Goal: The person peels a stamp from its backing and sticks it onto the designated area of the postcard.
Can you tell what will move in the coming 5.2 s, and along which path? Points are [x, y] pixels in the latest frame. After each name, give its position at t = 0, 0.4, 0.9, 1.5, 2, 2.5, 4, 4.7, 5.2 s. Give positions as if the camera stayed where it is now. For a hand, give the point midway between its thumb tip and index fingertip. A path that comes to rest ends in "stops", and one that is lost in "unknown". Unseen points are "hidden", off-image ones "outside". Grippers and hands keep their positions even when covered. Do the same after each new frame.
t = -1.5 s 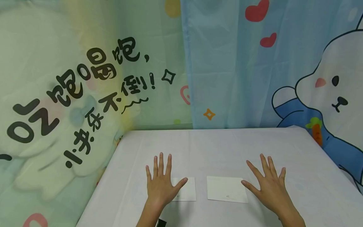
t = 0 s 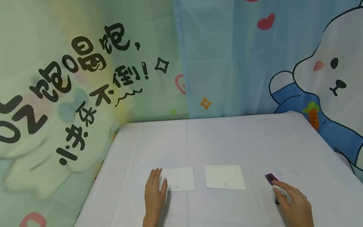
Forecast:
purple stamp with orange circle: [278, 200] [281, 198] [278, 199] [276, 201] [274, 202] [270, 202] [251, 202] [238, 188] [230, 190]
left hand: [172, 172] [178, 176] [180, 178] [180, 179] [180, 180] [180, 179] [208, 184] [235, 190] [236, 191]
right hand: [279, 182] [280, 193] [277, 198] [279, 200] [277, 200] [274, 201] [256, 197] [246, 181] [237, 180]

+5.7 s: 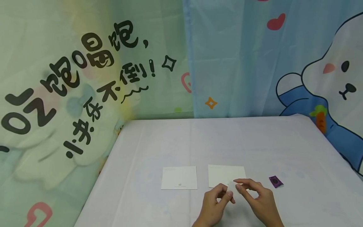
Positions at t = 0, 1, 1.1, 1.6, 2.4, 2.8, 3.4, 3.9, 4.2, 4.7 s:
right hand: [241, 180] [240, 179] [240, 179] [236, 182] [234, 184] [233, 183] [235, 183] [234, 184] [234, 184] [236, 181]

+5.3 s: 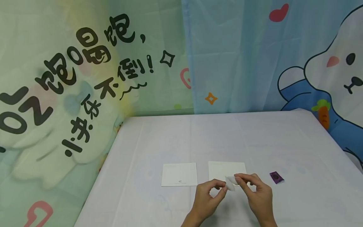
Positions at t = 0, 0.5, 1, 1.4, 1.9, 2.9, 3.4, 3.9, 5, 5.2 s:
purple stamp with orange circle: [230, 183] [230, 183] [227, 181] [224, 180] [223, 179] [223, 179] [227, 182] [228, 185] [221, 185] [220, 185]
small white backing paper: [233, 180] [240, 178] [254, 180] [265, 186] [272, 192] stops
left hand: [232, 183] [232, 183] [229, 181] [227, 180] [226, 180] [226, 180] [230, 183] [231, 184] [219, 175] [219, 175]
right hand: [242, 174] [250, 171] [265, 174] [275, 180] [284, 189] [282, 188] [249, 176] [237, 179] [230, 186] [229, 186]

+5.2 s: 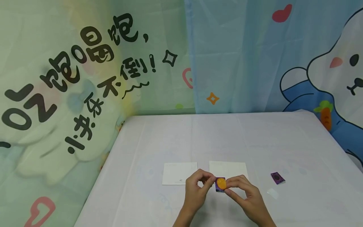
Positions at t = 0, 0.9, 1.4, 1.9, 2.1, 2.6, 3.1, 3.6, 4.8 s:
purple stamp with orange circle: [221, 184] [207, 176] [193, 161] [192, 163] [192, 164] stops
left hand: [220, 174] [208, 169] [196, 155] [195, 156] [195, 157] stops
right hand: [230, 185] [218, 177] [204, 164] [202, 164] [202, 165] [202, 167] stops

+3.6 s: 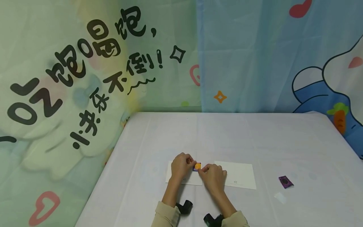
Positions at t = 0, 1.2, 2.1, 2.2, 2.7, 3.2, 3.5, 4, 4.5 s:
left hand: [201, 160] [199, 159] [195, 155] [193, 154] [183, 158] [184, 164] [184, 164] [185, 164] [193, 167]
right hand: [207, 168] [207, 169] [208, 166] [209, 164] [198, 165] [195, 168] stops

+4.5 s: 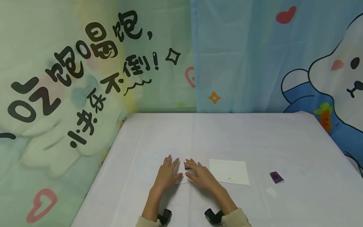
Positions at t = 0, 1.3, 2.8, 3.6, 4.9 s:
left hand: [188, 164] [228, 173] [225, 176] unknown
right hand: [193, 166] [282, 178] [282, 179] [283, 182] [281, 178]

